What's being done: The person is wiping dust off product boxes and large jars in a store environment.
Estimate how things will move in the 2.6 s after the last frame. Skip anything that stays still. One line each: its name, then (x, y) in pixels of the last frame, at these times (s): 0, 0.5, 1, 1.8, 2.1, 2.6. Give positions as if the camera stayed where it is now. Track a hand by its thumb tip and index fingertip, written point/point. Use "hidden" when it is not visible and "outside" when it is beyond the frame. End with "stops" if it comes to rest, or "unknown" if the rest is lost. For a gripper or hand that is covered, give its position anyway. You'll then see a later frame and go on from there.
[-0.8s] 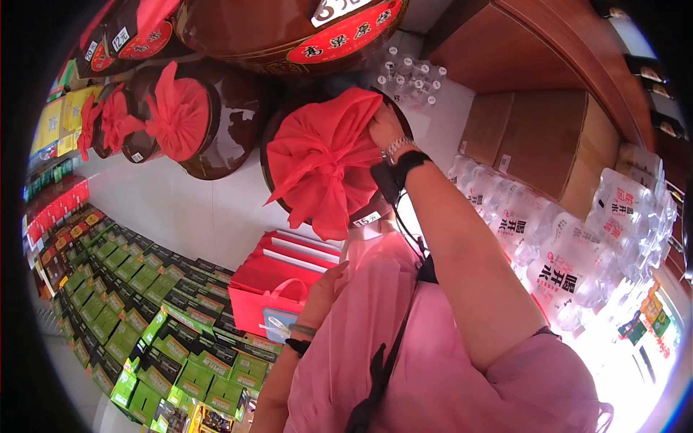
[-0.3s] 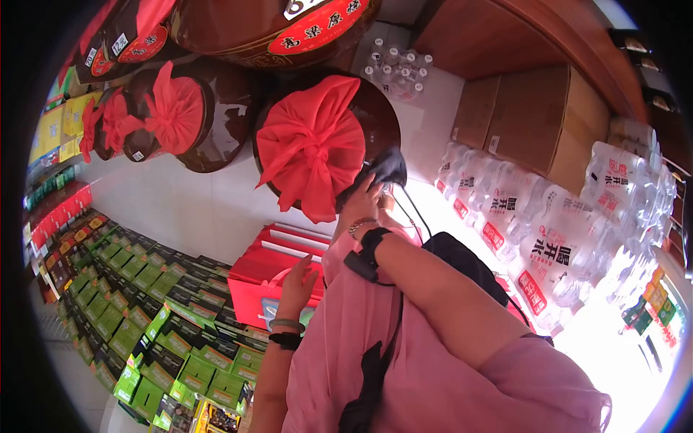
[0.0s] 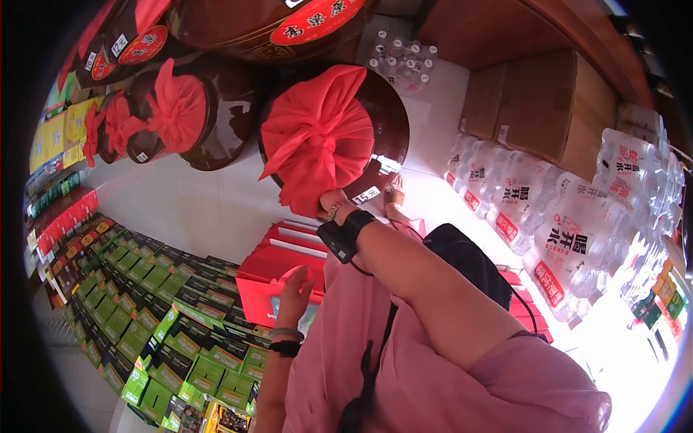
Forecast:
dark grey wiping cloth: (351, 178) (259, 219) (255, 95) (278, 202) (302, 207) (381, 111)
left hand: (312, 283)/(305, 267) (277, 276)/(272, 260) (253, 284)/(247, 271) (251, 283)/(246, 271) (266, 281)/(262, 268) (295, 269)/(293, 252)
right hand: (312, 206)/(312, 200) (281, 209)/(277, 202) (264, 95)/(259, 80) (296, 210)/(291, 206) (340, 216)/(323, 211) (399, 126)/(385, 111)

